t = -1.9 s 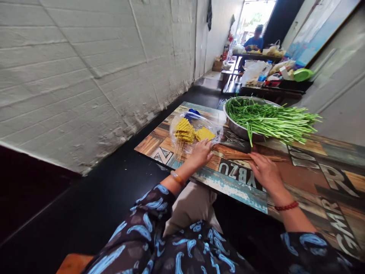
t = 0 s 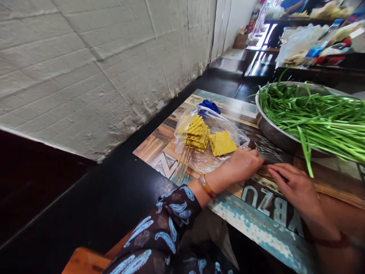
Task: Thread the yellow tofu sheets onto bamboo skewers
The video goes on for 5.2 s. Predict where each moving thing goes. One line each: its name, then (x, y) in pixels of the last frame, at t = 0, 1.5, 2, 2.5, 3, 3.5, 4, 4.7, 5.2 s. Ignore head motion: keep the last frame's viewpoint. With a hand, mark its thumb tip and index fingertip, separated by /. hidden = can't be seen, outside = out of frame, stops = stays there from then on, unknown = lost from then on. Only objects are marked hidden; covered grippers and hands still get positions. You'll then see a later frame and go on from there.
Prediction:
yellow tofu sheet: hidden hidden hidden hidden (224, 140) (225, 138) (235, 135) (255, 129) (252, 134)
bamboo skewer: hidden hidden (277, 150) (271, 147) (269, 157) (272, 155) (272, 155) (281, 145) (282, 149)
left hand: (258, 164)/(256, 165) (265, 161)/(262, 165) (236, 127)/(233, 135) (229, 123)/(232, 130) (226, 150)/(214, 148) (222, 143)/(219, 141) unknown
right hand: (271, 171)/(265, 168) (266, 165)/(262, 165) (279, 164)/(278, 158) (281, 168)/(269, 157) (278, 173)/(264, 164) (280, 173)/(265, 163) (280, 174)/(265, 164) (284, 170)/(272, 159) (280, 170)/(271, 162)

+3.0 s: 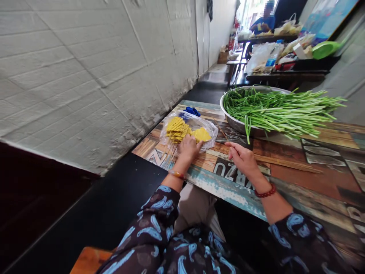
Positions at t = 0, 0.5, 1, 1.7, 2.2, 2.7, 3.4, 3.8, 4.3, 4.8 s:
yellow tofu sheet: (201, 134) (201, 133) (205, 128) (211, 120) (211, 124) (206, 121) (209, 124) stops
bamboo skewer: (225, 139) (227, 137) (227, 137) (232, 129) (233, 132) (222, 129) (219, 138) (217, 140) stops
right hand: (231, 148)/(225, 145) (232, 148)/(225, 144) (232, 148)/(225, 145) (234, 145)/(230, 141) (232, 146)/(229, 142) (221, 143)/(216, 146) (218, 150)/(215, 146) (216, 148)/(215, 143) (219, 148)/(215, 143) (219, 150)/(214, 142)

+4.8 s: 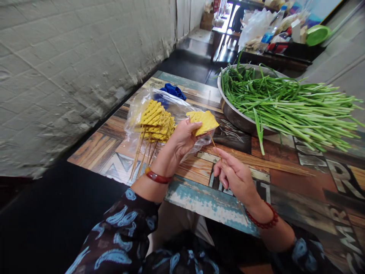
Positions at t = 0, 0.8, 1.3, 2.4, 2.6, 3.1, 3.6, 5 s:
left hand: (205, 125)/(206, 118) (205, 127)/(205, 118) (205, 126)/(204, 118) (212, 129)/(207, 117) (214, 130)/(208, 117) (216, 132)/(209, 116) stops

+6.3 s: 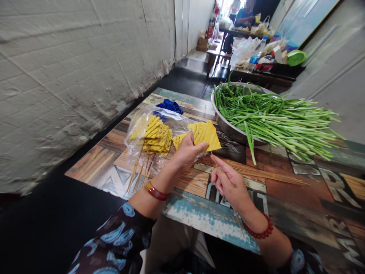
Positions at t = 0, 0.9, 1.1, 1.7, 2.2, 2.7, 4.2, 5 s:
left hand: (212, 145)/(208, 133) (215, 147)/(213, 138) (216, 147)/(213, 138) (211, 139)/(211, 138) (211, 139)/(210, 137) (214, 142)/(214, 140) (208, 137)/(205, 134) (206, 135)/(205, 133)
right hand: (215, 168)/(209, 155) (215, 164)/(209, 158) (215, 163)/(210, 159) (215, 163)/(210, 160) (215, 165)/(209, 158) (216, 163)/(211, 159) (212, 164)/(208, 161) (212, 164)/(209, 164)

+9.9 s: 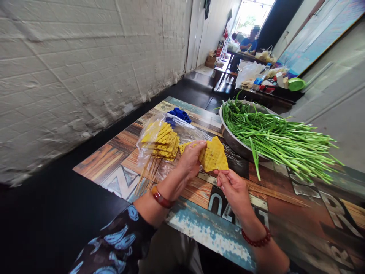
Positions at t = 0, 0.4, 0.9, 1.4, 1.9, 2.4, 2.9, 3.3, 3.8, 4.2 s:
yellow tofu sheet: (214, 155) (215, 155) (216, 156) (217, 157) (211, 149) (212, 148) (212, 149) (209, 149) (209, 152) (211, 152)
left hand: (211, 143)/(208, 145) (213, 144)/(210, 145) (216, 145)/(212, 147) (217, 146)/(213, 148) (216, 146)/(213, 143) (213, 144)/(210, 142) (212, 141)/(211, 141) (201, 133)/(208, 139) (210, 140)/(209, 144) (209, 138)/(209, 143)

